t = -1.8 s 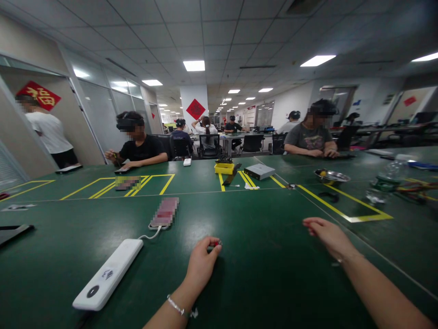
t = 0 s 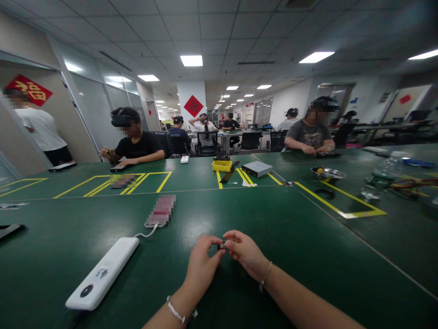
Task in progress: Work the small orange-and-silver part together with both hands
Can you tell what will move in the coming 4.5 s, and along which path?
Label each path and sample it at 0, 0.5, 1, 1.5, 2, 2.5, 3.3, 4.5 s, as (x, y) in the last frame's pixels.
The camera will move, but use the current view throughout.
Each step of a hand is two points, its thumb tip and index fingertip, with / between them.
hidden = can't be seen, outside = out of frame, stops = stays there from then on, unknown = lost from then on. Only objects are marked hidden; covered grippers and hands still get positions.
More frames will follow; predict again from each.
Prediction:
small orange plastic piece: (227, 244) (225, 242) (223, 242) (221, 242) (226, 239) (348, 223) (384, 248) (384, 248)
small silver-and-black connector: (222, 246) (222, 245) (219, 243) (218, 244) (223, 242) (342, 221) (371, 242) hidden
left hand: (221, 251)/(222, 246) (222, 247)/(221, 247) (220, 246)/(219, 247) (217, 246)/(214, 241) (223, 249)/(218, 237) (213, 244)/(210, 233) (213, 250)/(213, 239) (219, 258)/(220, 244)
right hand: (225, 244)/(227, 241) (225, 238)/(220, 239) (226, 239)/(218, 238) (224, 241)/(217, 237) (228, 237)/(224, 233) (338, 222)/(338, 223) (318, 218)/(323, 211) (374, 243)/(378, 244)

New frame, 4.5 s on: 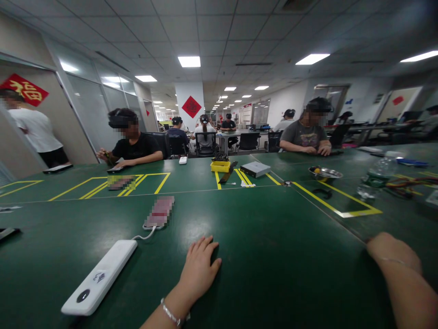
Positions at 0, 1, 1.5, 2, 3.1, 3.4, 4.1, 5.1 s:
small orange plastic piece: (379, 246) (379, 246) (379, 246) hidden (224, 245) (226, 246) (226, 242) (223, 242)
small silver-and-black connector: hidden (259, 226) (210, 242) (209, 239) (215, 242) (215, 242) (216, 242) (220, 244)
left hand: (218, 259)/(219, 245) (226, 262)/(224, 244) (214, 243)/(214, 239) (212, 241)/(208, 240) (215, 240)/(217, 250) (217, 247)/(216, 242) (215, 241)/(218, 249) (218, 248)/(219, 244)
right hand: (370, 242)/(373, 242) (261, 229)/(259, 226) (289, 223)/(288, 214) unknown

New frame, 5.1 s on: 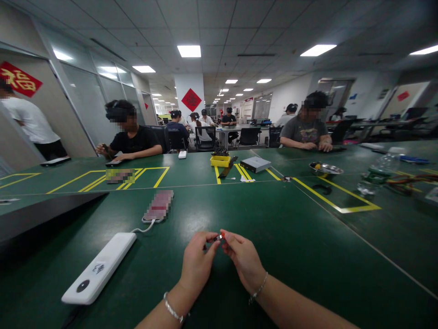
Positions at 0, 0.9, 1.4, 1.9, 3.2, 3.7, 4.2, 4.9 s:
small orange plastic piece: (222, 236) (344, 212) hidden hidden hidden hidden hidden (397, 242)
small silver-and-black connector: (219, 238) (336, 208) hidden hidden hidden hidden hidden (224, 243)
left hand: (217, 242)/(218, 237) (211, 238)/(209, 229) (211, 242)/(214, 238) (212, 244)/(215, 236) (218, 256)/(223, 238) (218, 258)/(223, 240) (219, 256)/(224, 241) (224, 242)/(228, 241)
right hand: (225, 234)/(220, 233) (334, 213)/(335, 212) unknown

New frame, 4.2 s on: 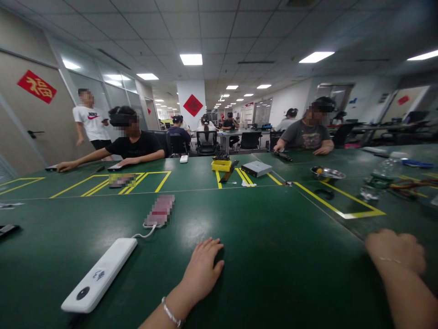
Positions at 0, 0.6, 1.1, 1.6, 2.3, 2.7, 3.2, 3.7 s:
small orange plastic piece: hidden (401, 249) hidden hidden (217, 242) (221, 241) (222, 243) (219, 240)
small silver-and-black connector: hidden (225, 249) (216, 243) (213, 240) (210, 241) (214, 240) (211, 242) (216, 244)
left hand: (220, 262)/(224, 247) (225, 248)/(229, 248) (217, 241)/(219, 241) (212, 239)/(214, 237) (216, 243)/(212, 237) (211, 237)/(213, 254) (214, 245)/(212, 239) (218, 248)/(218, 243)
right hand: (368, 234)/(377, 234) (227, 261)/(222, 247) (366, 237)/(363, 235) (367, 237)/(363, 236) (222, 230)/(221, 237) (225, 245)/(224, 239) (226, 244)/(225, 239) (226, 239)/(218, 238)

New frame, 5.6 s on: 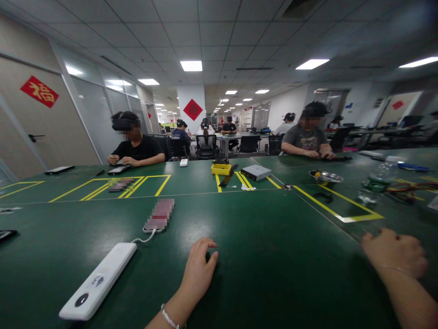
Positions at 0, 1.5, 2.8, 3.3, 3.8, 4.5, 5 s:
small orange plastic piece: hidden hidden (388, 252) hidden hidden (223, 244) (225, 245)
small silver-and-black connector: hidden hidden (216, 245) (213, 241) (209, 238) (213, 244) (215, 242)
left hand: (213, 254)/(217, 248) (222, 270)/(226, 252) (216, 246)/(217, 245) (213, 244)/(211, 242) (210, 240)/(211, 240) (216, 248)/(212, 242) (214, 242)/(218, 244)
right hand: (365, 232)/(372, 231) (381, 244)/(380, 244) (328, 225)/(329, 217) (370, 247)/(366, 239) unknown

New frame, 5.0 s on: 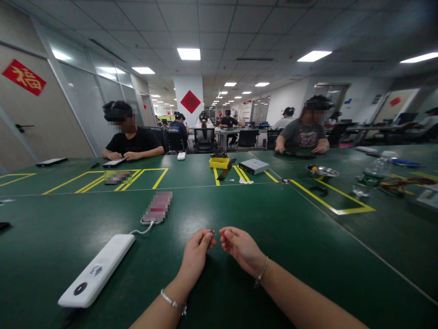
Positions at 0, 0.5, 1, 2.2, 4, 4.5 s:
small orange plastic piece: (222, 236) (222, 232) (220, 233) hidden (366, 238) hidden
small silver-and-black connector: (212, 233) (216, 238) (215, 237) hidden (360, 235) hidden
left hand: (212, 233)/(215, 235) (216, 242)/(216, 236) (217, 241)/(216, 236) (216, 239)/(218, 238) (218, 254)/(222, 236) (219, 256)/(221, 236)
right hand: (224, 233)/(221, 233) (225, 233)/(221, 229) (225, 235)/(218, 229) (219, 244)/(214, 232) (221, 258)/(214, 239) unknown

